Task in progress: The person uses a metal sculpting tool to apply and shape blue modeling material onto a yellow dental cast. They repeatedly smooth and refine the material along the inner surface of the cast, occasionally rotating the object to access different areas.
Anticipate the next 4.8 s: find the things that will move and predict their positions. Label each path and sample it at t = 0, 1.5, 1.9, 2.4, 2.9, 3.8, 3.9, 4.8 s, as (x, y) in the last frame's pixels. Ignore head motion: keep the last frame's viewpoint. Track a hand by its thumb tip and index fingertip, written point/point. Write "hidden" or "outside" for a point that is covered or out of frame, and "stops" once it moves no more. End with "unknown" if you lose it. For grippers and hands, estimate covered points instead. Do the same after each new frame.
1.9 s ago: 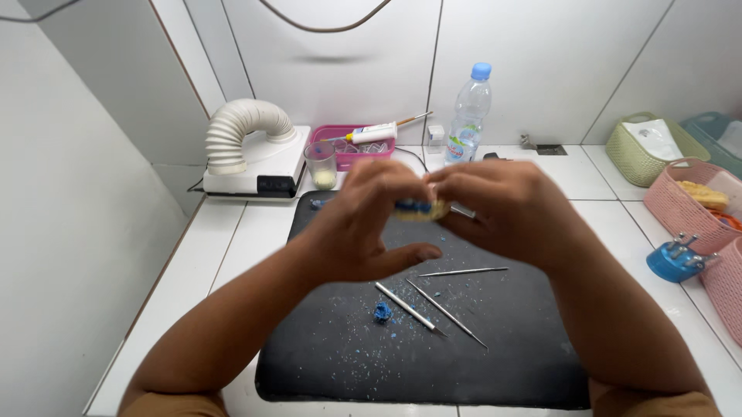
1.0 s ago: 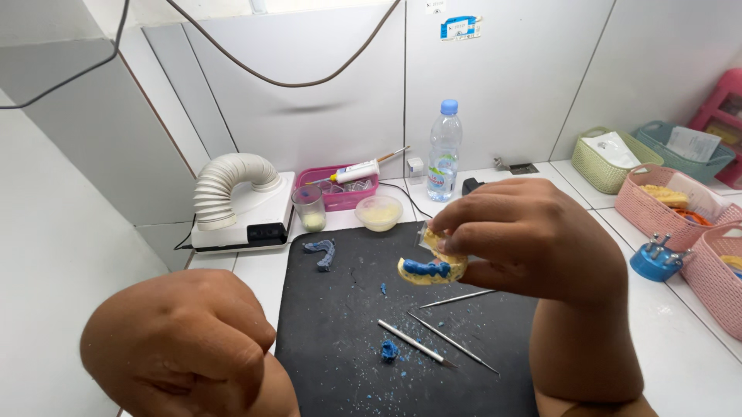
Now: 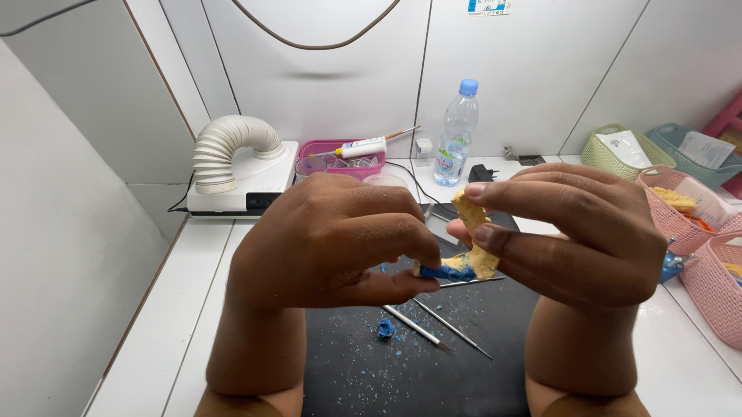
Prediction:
yellow dental cast with blue material: (470, 249) (449, 261) (451, 261) (448, 264) (466, 255) (454, 234) (455, 231) (465, 216)
left hand: (439, 295)/(427, 260) (435, 308)/(430, 258) (439, 305)/(444, 257) (439, 300)/(449, 257) (444, 273)/(443, 258) (449, 282)/(435, 224) (445, 282)/(434, 228) (434, 238)/(435, 226)
right hand: (455, 248)/(477, 226) (453, 279)/(458, 240) (451, 279)/(458, 240) (448, 277)/(457, 241) (444, 292)/(470, 251) (456, 244)/(462, 220) (456, 241)/(467, 213) (463, 235)/(491, 211)

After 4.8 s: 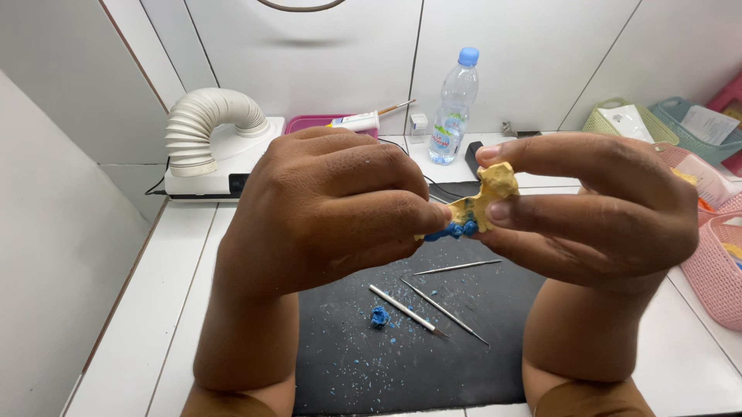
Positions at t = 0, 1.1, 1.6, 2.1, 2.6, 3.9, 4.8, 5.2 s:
yellow dental cast with blue material: (473, 208) (466, 232) (381, 288) (354, 315) (362, 324) (366, 336) stops
metal sculpting tool with flat blade: (457, 268) hidden (459, 275) (566, 258) (487, 363) (466, 387) (464, 390) (467, 394)
left hand: (438, 233)/(440, 221) (458, 315)/(471, 147) (389, 335)/(381, 243) (373, 367)/(352, 295) (366, 370)/(357, 297) (381, 359)/(375, 326) (384, 370)/(378, 330) (381, 369)/(377, 333)
right hand: (468, 228)/(502, 203) (478, 266)/(478, 226) (493, 286)/(482, 270) (484, 273)/(487, 267) (425, 345)/(431, 325) (396, 361)/(408, 348) stops

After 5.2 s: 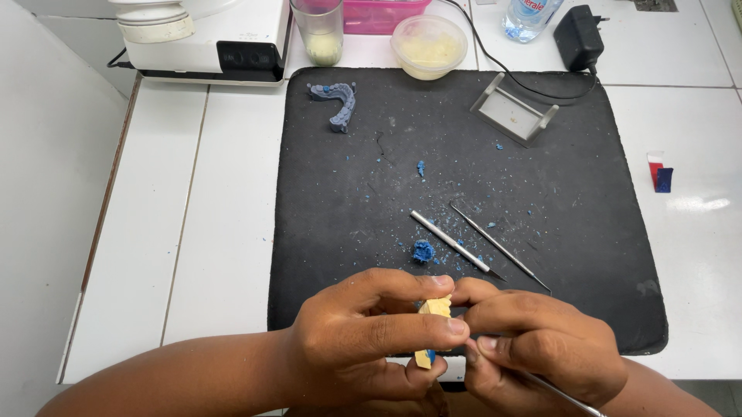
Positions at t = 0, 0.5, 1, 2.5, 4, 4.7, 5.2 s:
metal sculpting tool with flat blade: (554, 392) (552, 393) (555, 396) (549, 405) (539, 397) stops
right hand: (461, 345)/(487, 344) (463, 345)/(490, 351) (467, 347)/(493, 357) (456, 344)/(487, 355) (467, 359)/(498, 361) (464, 354)/(495, 360) (458, 351)/(489, 357)

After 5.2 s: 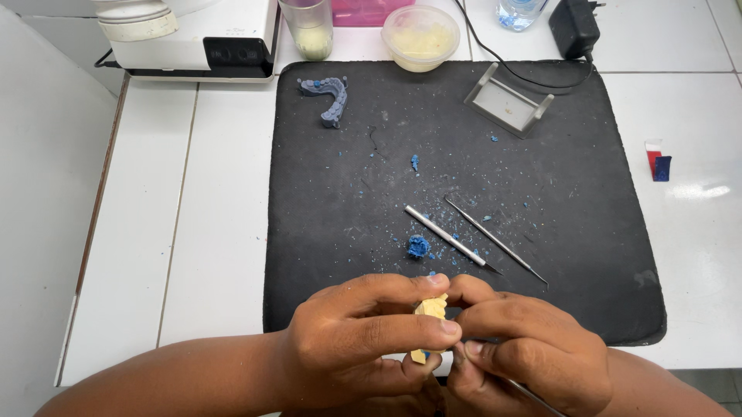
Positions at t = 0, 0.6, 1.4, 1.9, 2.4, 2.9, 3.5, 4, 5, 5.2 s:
right hand: (450, 348)/(481, 354) (447, 338)/(483, 348) (448, 335)/(484, 346) (442, 340)/(477, 350) (441, 331)/(476, 344) (443, 335)/(478, 348) (438, 346)/(474, 353) (435, 344)/(467, 348) (434, 322)/(466, 338) (437, 327)/(460, 340)

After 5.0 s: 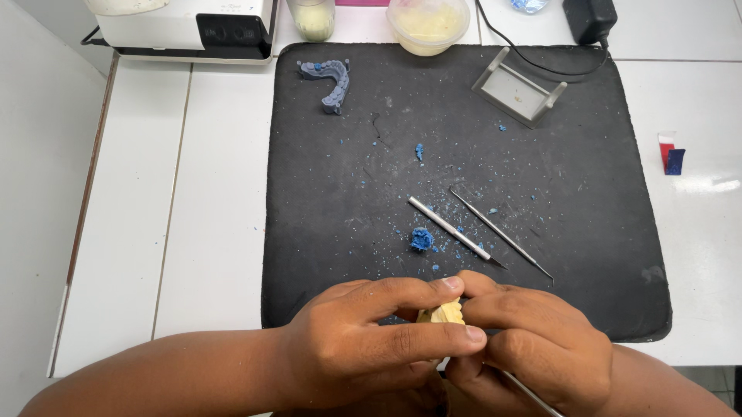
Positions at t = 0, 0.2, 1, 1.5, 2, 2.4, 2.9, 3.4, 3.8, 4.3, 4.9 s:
metal sculpting tool with flat blade: (537, 398) (537, 399) (532, 395) (531, 384) (521, 389) (517, 390) (525, 387) (533, 389) (532, 391) (524, 396) (539, 394)
left hand: (445, 359)/(475, 335) (442, 355)/(475, 333) (440, 366)/(443, 317) (442, 367)/(436, 319) (446, 367)/(428, 317) (452, 376)/(423, 320) (452, 371)/(431, 323) (456, 357)/(450, 332) (460, 357)/(470, 330) (456, 372)/(472, 330) (439, 361)/(452, 317)
right hand: (444, 321)/(478, 338) (447, 326)/(472, 340) (462, 351)/(496, 356) (467, 354)/(502, 358) (471, 358)/(504, 362) (468, 360)/(510, 368) (467, 353)/(507, 361) (464, 348)/(498, 352) (453, 348)/(487, 348) (442, 338)/(465, 342) (460, 351)/(480, 352)

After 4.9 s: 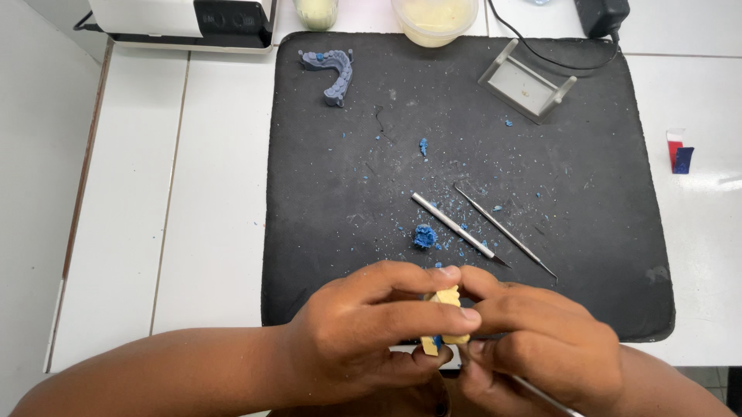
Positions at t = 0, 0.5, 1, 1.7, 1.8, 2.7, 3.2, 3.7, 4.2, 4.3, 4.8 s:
yellow dental cast with blue material: (444, 320) (442, 335) (428, 316) (427, 309) (428, 308) (429, 308) (430, 316) (432, 318) (458, 362) (465, 352) (448, 308)
metal sculpting tool with flat blade: (545, 396) (630, 316) (569, 364) (550, 360) (546, 362) (549, 361) (564, 358) (567, 368) (609, 267) (614, 273) (630, 244)
left hand: (442, 361)/(458, 318) (443, 397)/(414, 313) (455, 371)/(443, 332) (456, 350)/(458, 322) (457, 351)/(459, 322) (461, 344)/(462, 319) (442, 369)/(440, 322) (445, 366)/(438, 321) outside/(476, 382) (454, 401)/(480, 372) (444, 359)/(455, 283)
right hand: (464, 351)/(485, 353) (537, 306)/(544, 284) (488, 340)/(504, 322) (444, 319)/(476, 319) (444, 316)/(475, 322) (446, 322)/(483, 325) (473, 320)/(499, 331) (465, 333)/(492, 339) (501, 264)/(512, 259) (501, 268)/(509, 263) (543, 239)/(543, 236)

